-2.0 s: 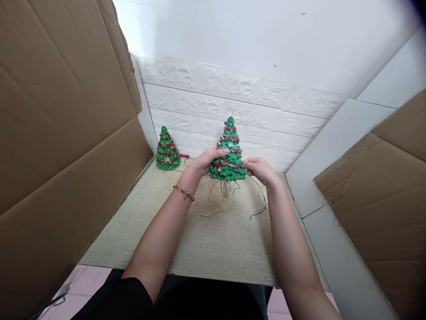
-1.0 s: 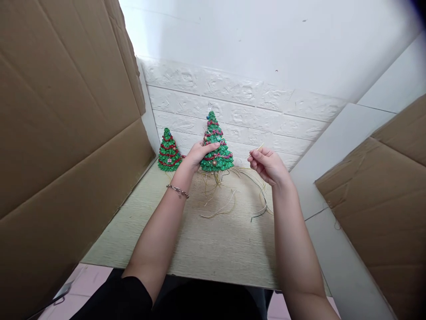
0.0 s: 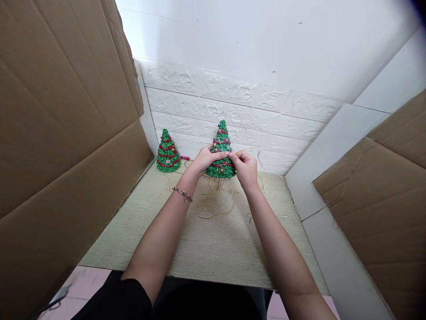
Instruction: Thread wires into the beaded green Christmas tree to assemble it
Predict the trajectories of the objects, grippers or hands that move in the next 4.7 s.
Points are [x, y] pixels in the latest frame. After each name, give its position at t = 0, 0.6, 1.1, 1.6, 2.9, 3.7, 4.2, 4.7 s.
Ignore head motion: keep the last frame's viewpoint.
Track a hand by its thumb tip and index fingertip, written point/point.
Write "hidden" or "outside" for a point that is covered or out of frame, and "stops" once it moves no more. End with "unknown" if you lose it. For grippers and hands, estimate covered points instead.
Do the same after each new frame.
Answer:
thin yellow wires: [241, 153] [241, 148] [245, 162] [246, 165] [236, 177] [242, 165] [234, 156] [231, 161]
right hand: [230, 153]/[231, 160] [229, 155]/[228, 161] [226, 157]/[224, 164] [234, 154]/[229, 146] [223, 158]/[230, 141] [231, 154]/[236, 136] [238, 155]/[231, 158] [231, 156]/[231, 159]

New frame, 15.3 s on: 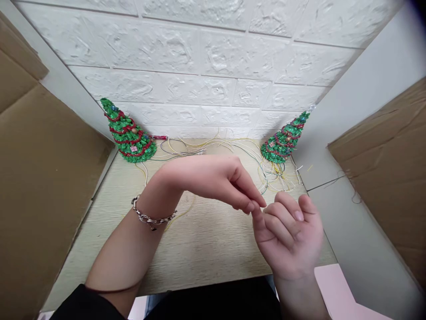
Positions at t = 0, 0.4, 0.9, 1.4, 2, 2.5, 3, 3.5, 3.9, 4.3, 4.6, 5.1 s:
green beaded Christmas tree with red garland, no topper: [129, 137] [129, 137] [129, 137] [129, 137] [129, 137] [129, 137] [129, 137] [129, 137] [129, 137] [129, 137] [123, 136] [119, 130]
left hand: [254, 214]/[263, 217] [247, 192]/[245, 201] [254, 193]/[242, 202] [253, 215]/[247, 211] [245, 204]/[241, 209] [250, 208]/[241, 209] [261, 211]/[243, 208] [242, 163]/[240, 164] [249, 195]/[250, 172] [115, 79]/[69, 33] [146, 118]/[100, 96] [134, 117]/[106, 113]
right hand: [299, 199]/[299, 224] [290, 198]/[290, 223] [285, 194]/[287, 220] [262, 196]/[265, 215] [257, 198]/[261, 210] [257, 198]/[261, 210] [257, 197]/[260, 212] [250, 210]/[249, 209] [283, 183]/[304, 142] [263, 184]/[262, 160] [243, 160]/[245, 152] [215, 158]/[217, 148]

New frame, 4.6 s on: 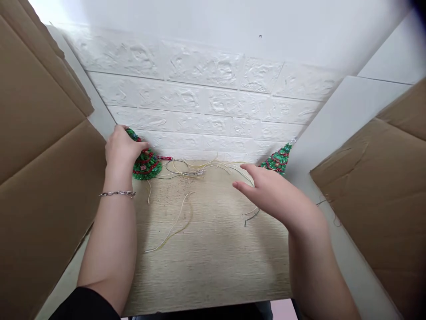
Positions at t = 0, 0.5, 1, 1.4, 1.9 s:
green beaded Christmas tree with red garland, no topper: [142, 158] [141, 154] [197, 155] [219, 180] [220, 183]
left hand: [162, 145]/[129, 128] [152, 144]/[132, 140] [204, 149]/[196, 137] [229, 175]/[222, 168] [230, 179]/[223, 171]
right hand: [236, 182]/[239, 175] [214, 179]/[216, 171] [240, 167]/[237, 160] [251, 165]/[241, 163] [252, 163]/[243, 159]

